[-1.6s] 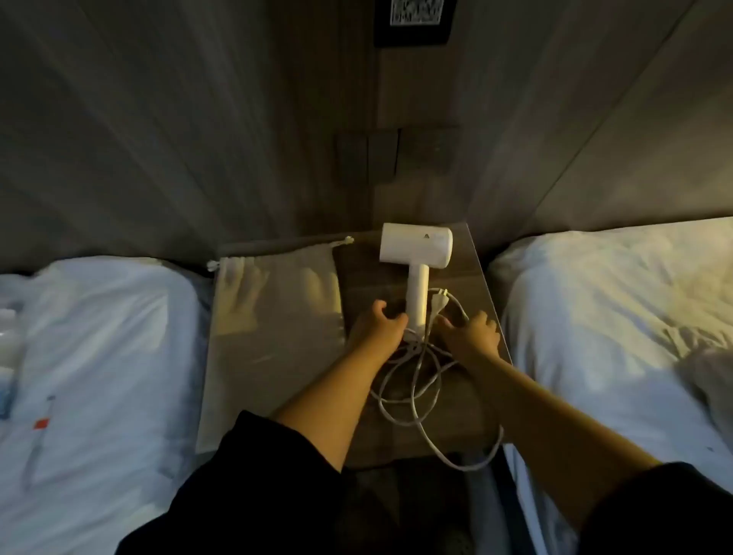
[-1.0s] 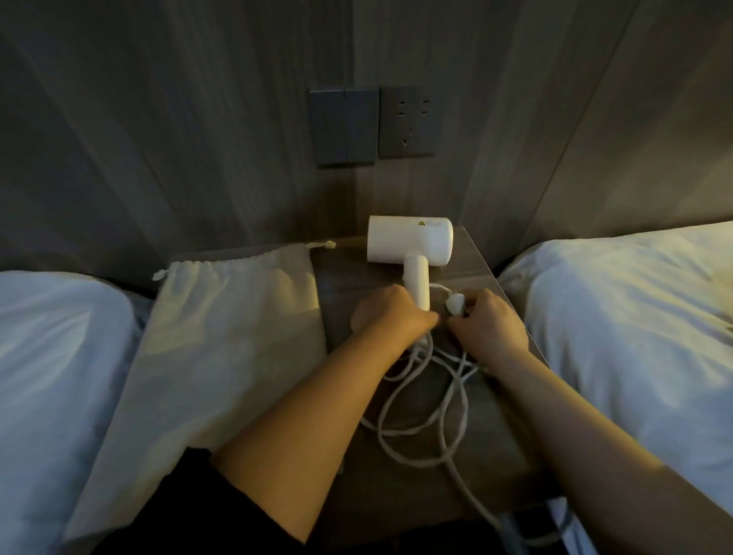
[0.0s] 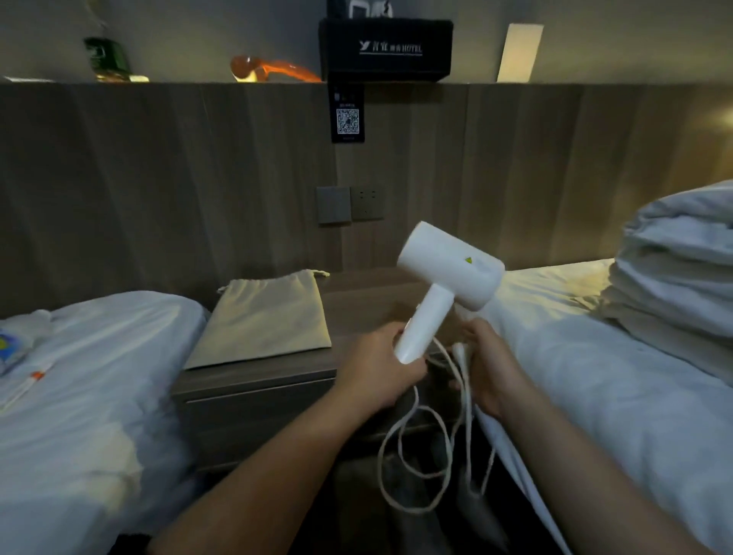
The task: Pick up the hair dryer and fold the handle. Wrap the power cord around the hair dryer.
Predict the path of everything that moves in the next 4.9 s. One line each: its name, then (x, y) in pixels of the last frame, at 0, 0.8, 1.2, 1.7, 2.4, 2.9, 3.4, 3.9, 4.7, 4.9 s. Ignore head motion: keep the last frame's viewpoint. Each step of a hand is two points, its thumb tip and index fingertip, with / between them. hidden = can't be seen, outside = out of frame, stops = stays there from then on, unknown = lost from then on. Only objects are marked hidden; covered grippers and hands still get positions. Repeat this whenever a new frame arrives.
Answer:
white hair dryer with power cord: (444, 280) (400, 358) (365, 371) (357, 385) (353, 387) (353, 388) (372, 386) (401, 435) (401, 437) (388, 394)
left hand: (424, 358)/(415, 326) (354, 339)/(360, 328) (369, 389)/(347, 336) (363, 389)/(339, 356) (348, 381)/(331, 372) (335, 365)/(326, 364) (356, 375)/(347, 364) (365, 480)/(381, 401) (369, 485)/(374, 431) (353, 440)/(366, 401)
right hand: (453, 323)/(428, 328) (415, 397)/(417, 383) (390, 403)/(394, 391) (410, 394)/(444, 418) (398, 388)/(418, 426) (404, 378)/(433, 415) (409, 369)/(417, 410) (419, 401)/(445, 422) (474, 351)/(448, 372) (460, 362)/(438, 371)

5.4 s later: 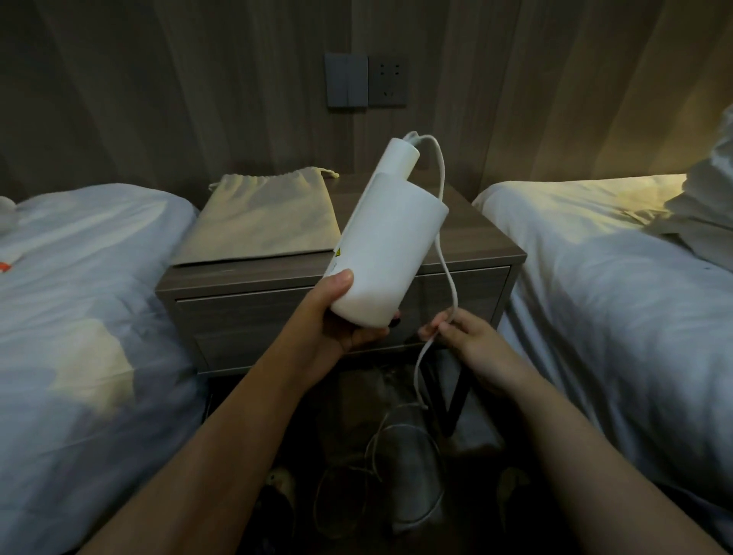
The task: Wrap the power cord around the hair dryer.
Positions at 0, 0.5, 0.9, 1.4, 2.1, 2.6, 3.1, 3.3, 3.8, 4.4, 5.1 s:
white hair dryer with power cord: (387, 238) (370, 238) (421, 297) (415, 356) (438, 410) (455, 374) (434, 294) (409, 272) (389, 257) (383, 258) (413, 352)
left hand: (363, 287)/(376, 264) (375, 280)/(346, 258) (399, 356)/(390, 289) (382, 399)/(395, 336) (374, 442)/(413, 383) (386, 420)/(420, 352) (403, 362)/(400, 298) (389, 335)/(380, 283) (387, 313)/(359, 262) (367, 321)/(339, 261) (382, 389)/(398, 326)
right hand: (437, 325)/(429, 329) (411, 352)/(432, 376) (449, 380)/(407, 380) (437, 356)/(468, 353) (458, 351)/(475, 348) (454, 321)/(418, 305) (438, 319)/(435, 317) (430, 338)/(421, 328) (437, 334)/(407, 315) (441, 364)/(446, 382) (435, 333)/(476, 329)

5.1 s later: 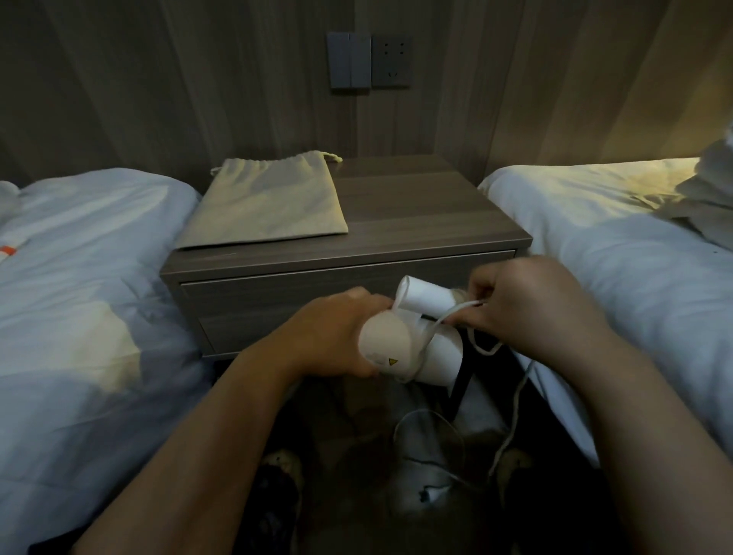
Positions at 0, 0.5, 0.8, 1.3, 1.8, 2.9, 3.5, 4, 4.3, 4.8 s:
white hair dryer with power cord: (417, 334) (427, 388) (451, 391) (443, 263) (430, 263) (411, 270) (399, 259) (418, 269) (415, 258) (403, 252)
left hand: (385, 370)/(402, 309) (368, 411)/(405, 357) (378, 418)/(422, 357) (395, 337)/(409, 281) (423, 317)/(394, 265) (423, 333)/(359, 239) (406, 310)/(349, 221) (422, 322)/(365, 222) (425, 320)/(361, 211) (409, 318)/(364, 209)
right hand: (439, 315)/(480, 311) (461, 329)/(498, 320) (473, 306)/(477, 307) (492, 325)/(456, 300) (440, 279)/(436, 295) (415, 295)/(416, 306) (444, 277)/(430, 310) (457, 300)/(460, 318) (449, 300)/(452, 321) (439, 336)/(448, 358)

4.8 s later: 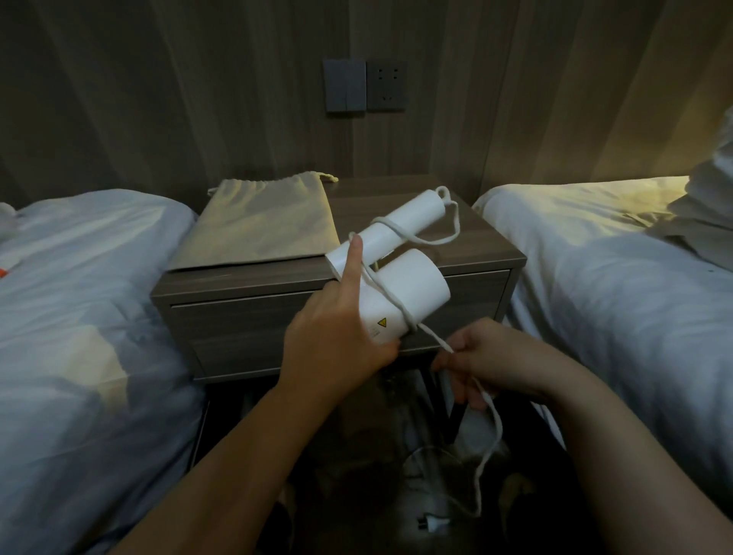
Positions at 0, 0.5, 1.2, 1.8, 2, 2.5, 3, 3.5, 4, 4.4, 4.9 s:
white hair dryer with power cord: (395, 275) (412, 311) (426, 355) (439, 377) (443, 387) (438, 372) (451, 333) (411, 297) (407, 309) (395, 296) (386, 286)
left hand: (403, 341)/(356, 232) (400, 361)/(398, 259) (399, 390)/(430, 301) (410, 408)/(456, 334) (413, 417)/(463, 350) (402, 411)/(434, 328) (431, 395)/(426, 291) (409, 325)/(380, 270) (395, 308)/(378, 284) (389, 298)/(360, 266) (390, 297)/(346, 254)
right hand: (433, 359)/(443, 383) (441, 350)/(424, 350) (460, 331)/(463, 319) (462, 306)/(472, 303) (458, 309)/(489, 303) (486, 305)/(468, 297) (480, 309)/(461, 298) (473, 272)/(433, 304) (427, 302)/(425, 326) (419, 297)/(414, 329) (442, 284)/(441, 324)

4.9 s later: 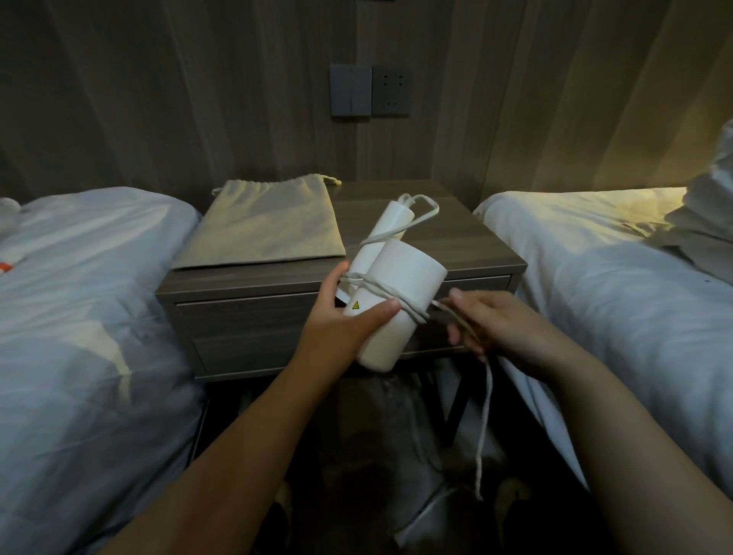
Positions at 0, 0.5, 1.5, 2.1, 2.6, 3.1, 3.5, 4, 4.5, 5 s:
white hair dryer with power cord: (389, 288) (384, 282) (404, 310) (427, 355) (443, 368) (441, 362) (451, 377) (450, 333) (411, 299) (410, 307)
left hand: (394, 300)/(350, 256) (403, 311)/(341, 241) (403, 367)/(395, 271) (417, 398)/(439, 308) (430, 413)/(458, 320) (424, 404)/(446, 321) (426, 421)/(451, 335) (445, 387)/(429, 287) (411, 310)/(378, 268) (410, 319)/(374, 272)
right hand: (444, 287)/(443, 327) (424, 318)/(406, 326) (443, 322)/(434, 335) (479, 313)/(459, 307) (458, 304)/(486, 301) (454, 299)/(496, 301) (500, 305)/(506, 304) (468, 317)/(476, 322) (453, 299)/(434, 331) (431, 321)/(438, 338)

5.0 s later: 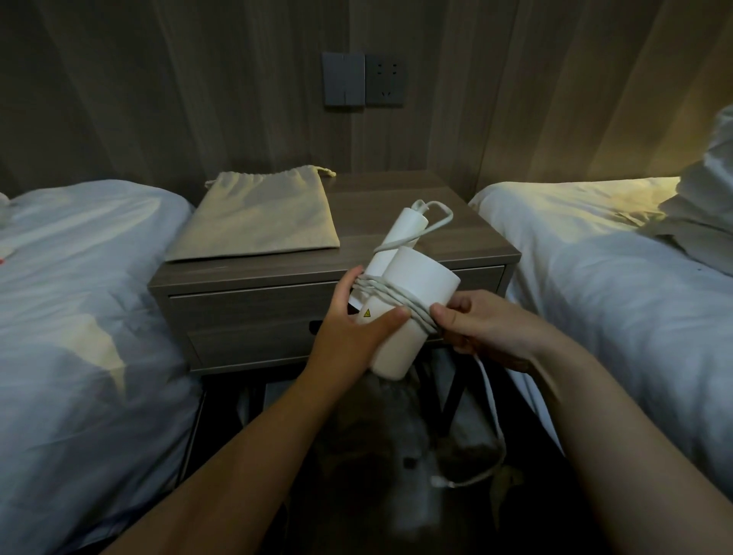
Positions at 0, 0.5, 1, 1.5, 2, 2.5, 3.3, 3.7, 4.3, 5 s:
white hair dryer with power cord: (403, 298) (370, 273) (371, 274) (364, 261) (400, 300) (413, 341) (439, 364) (438, 368) (439, 374) (438, 367)
left hand: (404, 309)/(367, 262) (387, 296)/(328, 233) (395, 310)/(336, 236) (381, 316)/(339, 231) (394, 359)/(391, 261) (401, 384)/(423, 295) (412, 406)/(451, 332) (416, 407)/(454, 333) (410, 408)/(446, 335) (399, 404)/(439, 332)
right hand: (424, 310)/(432, 327) (435, 292)/(417, 311) (425, 314)/(426, 337) (428, 336)/(429, 356) (430, 315)/(440, 320) (462, 321)/(443, 327) (450, 320)/(435, 308) (443, 322)/(434, 319) (434, 317)/(430, 330) (470, 283)/(452, 314)

